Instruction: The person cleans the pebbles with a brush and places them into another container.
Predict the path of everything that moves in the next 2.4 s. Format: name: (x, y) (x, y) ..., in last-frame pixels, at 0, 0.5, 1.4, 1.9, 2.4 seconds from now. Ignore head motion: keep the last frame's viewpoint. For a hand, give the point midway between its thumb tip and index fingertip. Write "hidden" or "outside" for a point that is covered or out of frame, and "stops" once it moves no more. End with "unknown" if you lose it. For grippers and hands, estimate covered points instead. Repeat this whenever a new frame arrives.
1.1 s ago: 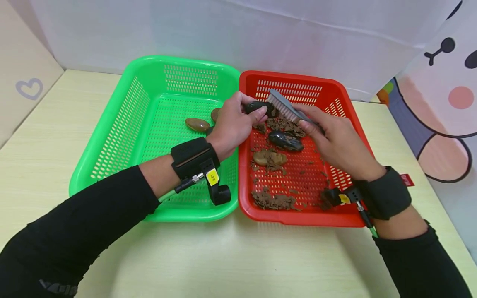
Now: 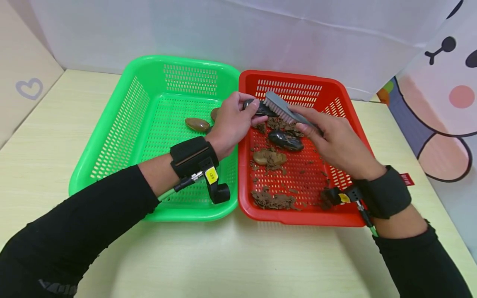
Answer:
gray cleaning brush: (289, 112) (297, 110) (298, 109) (298, 107) hidden
left hand: (256, 101) (259, 99) (259, 97) (275, 102) unknown
right hand: (293, 119) (297, 115) (299, 113) (300, 111) unknown

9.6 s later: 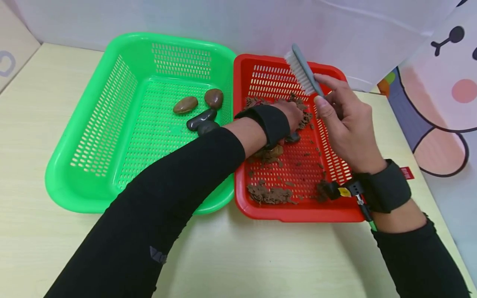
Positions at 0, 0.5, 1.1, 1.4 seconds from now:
left hand: (293, 127) (289, 134) (290, 138) unknown

